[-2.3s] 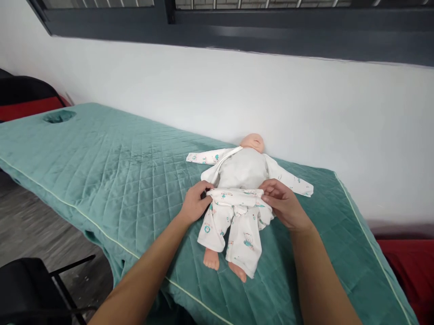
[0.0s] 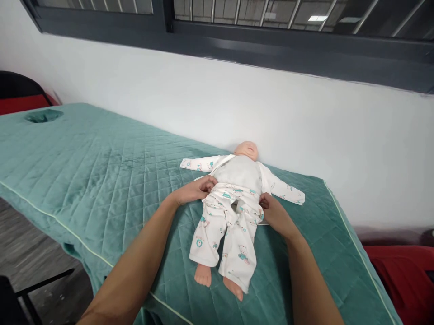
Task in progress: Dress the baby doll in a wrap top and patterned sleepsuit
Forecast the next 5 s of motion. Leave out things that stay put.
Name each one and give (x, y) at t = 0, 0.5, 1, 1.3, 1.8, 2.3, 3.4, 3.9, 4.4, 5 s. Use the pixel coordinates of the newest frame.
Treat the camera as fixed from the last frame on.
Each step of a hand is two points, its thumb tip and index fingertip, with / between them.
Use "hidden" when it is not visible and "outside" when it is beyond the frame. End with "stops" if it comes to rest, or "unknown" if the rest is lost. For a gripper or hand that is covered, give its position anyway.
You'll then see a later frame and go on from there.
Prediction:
left hand: (213, 198)/(217, 188) (213, 186)/(212, 184) unknown
right hand: (254, 209)/(258, 204) (254, 203)/(255, 202) (255, 201)/(254, 200) (254, 199)/(251, 197) (254, 197)/(250, 188) (254, 199)/(249, 188) (249, 195)/(256, 197) (251, 174)/(257, 180) (268, 175)/(270, 180) (261, 186)/(261, 190)

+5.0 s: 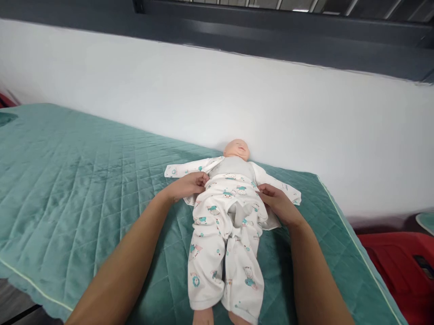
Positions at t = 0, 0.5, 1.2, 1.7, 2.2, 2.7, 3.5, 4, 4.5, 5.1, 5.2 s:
left hand: (206, 191)/(210, 185) (205, 182)/(210, 181) (213, 187)/(218, 186) (214, 183)/(218, 185) (217, 186)/(221, 180) (217, 184)/(222, 179) (226, 181)/(227, 174) (228, 181)/(231, 177) (215, 178)/(216, 174) (222, 174)/(223, 170) (223, 177)/(224, 172)
right hand: (256, 190)/(256, 194) (257, 195)/(256, 197) (254, 197)/(255, 195) (253, 194)/(248, 189) (252, 192)/(247, 187) (253, 193)/(247, 186) (250, 197)/(245, 187) (249, 194)/(245, 189) (256, 188)/(249, 185) (242, 181)/(247, 177) (240, 183)/(246, 178)

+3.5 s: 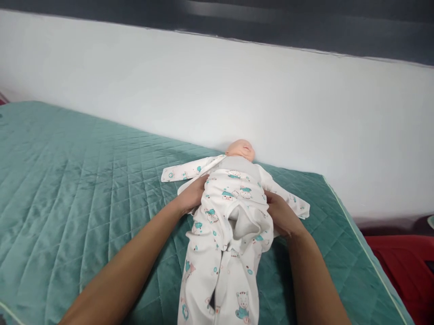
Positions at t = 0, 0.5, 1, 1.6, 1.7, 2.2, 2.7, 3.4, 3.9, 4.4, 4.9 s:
white patterned baby pants: (227, 246) (233, 247) (230, 244) (226, 250) (226, 251) (228, 244) (228, 240) (227, 238) (228, 232) stops
left hand: (225, 188)/(226, 179) (227, 188)/(230, 183) (213, 183)/(215, 177) (220, 179)/(222, 175) (221, 183)/(222, 177) (227, 166)/(223, 170) (222, 165)/(218, 165) (216, 161)/(213, 167) (215, 158)/(213, 161) (217, 161)/(221, 158) (217, 170)/(224, 160)
right hand: (251, 204)/(246, 192) (250, 201)/(247, 195) (257, 193)/(250, 190) (243, 188)/(248, 182) (241, 189)/(247, 183) (242, 169)/(249, 177) (248, 168)/(250, 171) (252, 175)/(255, 183) (255, 164)/(261, 177) (253, 168)/(255, 172) (250, 171)/(242, 164)

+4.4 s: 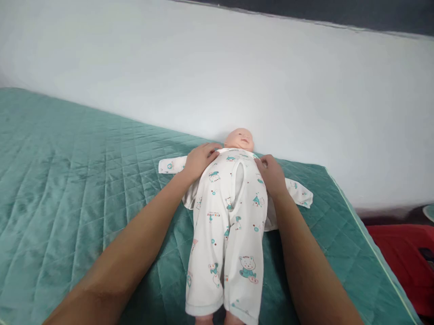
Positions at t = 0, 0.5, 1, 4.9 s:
white patterned baby pants: (229, 226) (229, 226) (228, 221) (233, 241)
white patterned wrap top: (291, 190) (291, 190) (291, 190) (279, 176)
left hand: (218, 151)/(222, 149) (218, 161)/(225, 151) (206, 171)/(209, 164) unknown
right hand: (256, 159)/(257, 163) (254, 162)/(244, 155) (264, 183)/(257, 174) (261, 182)/(252, 177)

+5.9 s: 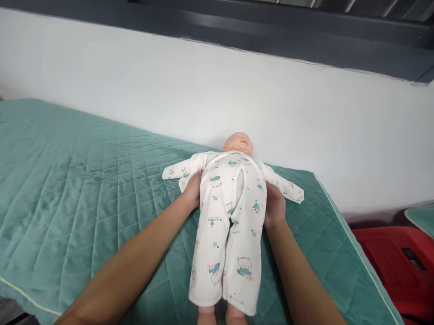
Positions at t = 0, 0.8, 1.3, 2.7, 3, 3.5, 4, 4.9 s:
baby doll: (233, 185) (229, 189) (229, 189) (229, 189) (229, 189) (229, 189) (236, 191) (233, 197)
white patterned baby pants: (230, 224) (228, 218) (229, 220) (229, 221) (232, 231) (227, 221) (237, 225) (244, 277)
white patterned wrap top: (268, 176) (266, 189) stops
left hand: (214, 173)/(218, 172) (202, 252)/(208, 238) (196, 281)/(209, 269) (226, 282)/(235, 279) (230, 324)/(244, 316) (198, 212)/(205, 202) (225, 214)/(230, 201) (218, 207)/(221, 208)
right hand: (263, 182)/(256, 179) (243, 254)/(240, 241) (229, 275)/(217, 267) (252, 288)/(243, 281) (261, 321)/outside (257, 219)/(248, 211) (249, 217)/(245, 206) (260, 226)/(256, 233)

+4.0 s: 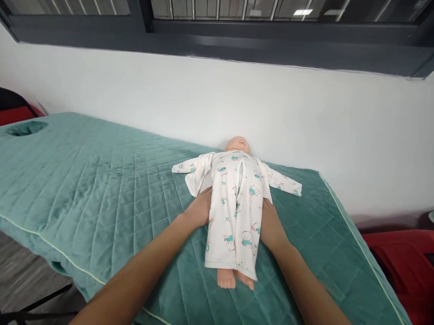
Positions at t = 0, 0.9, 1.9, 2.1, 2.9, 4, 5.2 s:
white patterned baby pants: (235, 212) (228, 220) stops
white patterned wrap top: (265, 178) (265, 178) (265, 178) (265, 178) (264, 185) (250, 173) (244, 189)
left hand: (226, 205)/(231, 194) (220, 198)/(223, 199) (204, 218)/(215, 217) (202, 215)/(214, 214) (190, 177)/(189, 181) (237, 189)/(231, 198) (236, 152)/(239, 155)
right hand: (249, 209)/(246, 200) (259, 217)/(254, 223) (258, 230)/(251, 235) (257, 232)/(247, 235) (262, 190)/(266, 198) (239, 204)/(234, 201) (243, 155)/(243, 161)

